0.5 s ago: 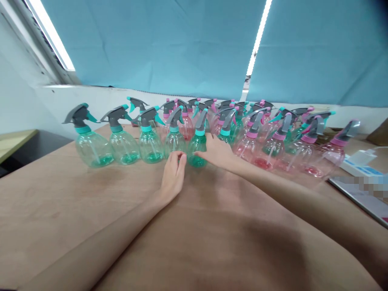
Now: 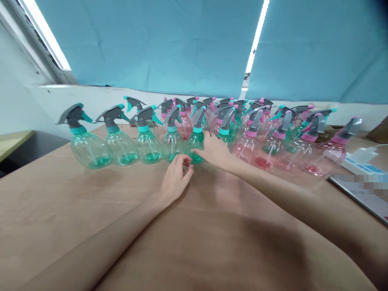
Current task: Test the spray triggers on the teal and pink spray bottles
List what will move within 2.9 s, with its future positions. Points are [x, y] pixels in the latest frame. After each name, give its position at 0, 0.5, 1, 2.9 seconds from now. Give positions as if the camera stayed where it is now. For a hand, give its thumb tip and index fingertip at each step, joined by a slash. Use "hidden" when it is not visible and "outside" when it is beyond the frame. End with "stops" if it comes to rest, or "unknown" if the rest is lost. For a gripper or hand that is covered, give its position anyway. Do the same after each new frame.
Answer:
left hand: [191, 167]/[192, 163] [194, 169]/[195, 167] [199, 172]/[200, 169] unknown
right hand: [195, 150]/[202, 135] [230, 147]/[232, 137] [215, 144]/[225, 136] [262, 183]/[250, 174]

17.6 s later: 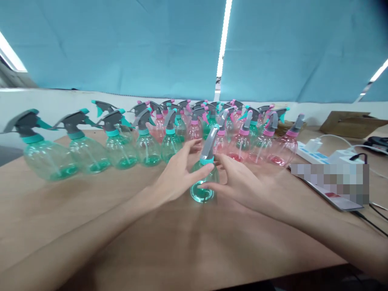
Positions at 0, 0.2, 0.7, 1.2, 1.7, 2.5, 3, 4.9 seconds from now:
teal spray bottle: [204, 174] [199, 164] [196, 149] [194, 145] [194, 143] stops
pink spray bottle: [221, 143] [221, 143] [221, 143] [221, 143] [221, 143] [221, 143] [219, 144] [242, 174]
left hand: [213, 166]/[206, 144] [184, 176]/[180, 168] [180, 189]/[185, 182] [187, 194]/[188, 181] unknown
right hand: [203, 184]/[206, 161] [196, 172]/[200, 150] [194, 155]/[197, 135] [192, 150]/[195, 129] [192, 148]/[195, 127] [222, 144]/[227, 134] [212, 144]/[223, 139] [233, 182]/[224, 171]

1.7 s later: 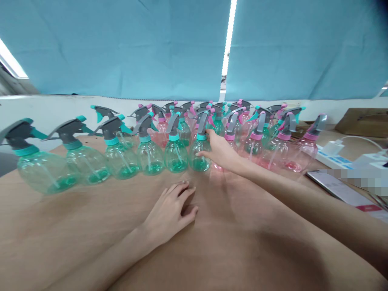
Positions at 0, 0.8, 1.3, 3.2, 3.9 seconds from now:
pink spray bottle: [228, 145] [228, 145] [228, 149] [265, 191] [261, 191]
right hand: [199, 154]/[202, 131] [233, 150]/[238, 138] [221, 150]/[232, 144] [246, 193]/[235, 179] [253, 193]/[241, 180]

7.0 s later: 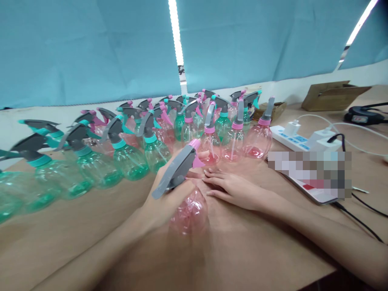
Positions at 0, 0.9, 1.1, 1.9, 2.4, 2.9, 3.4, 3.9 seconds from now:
pink spray bottle: [189, 199] [188, 199] [188, 199] [185, 202] [186, 200] [186, 200] [183, 197] [181, 194]
left hand: [196, 181]/[203, 166] [190, 181]/[196, 183] [193, 182]/[199, 176] [194, 184]/[199, 181] [191, 182]/[193, 179] [188, 180]/[188, 179] unknown

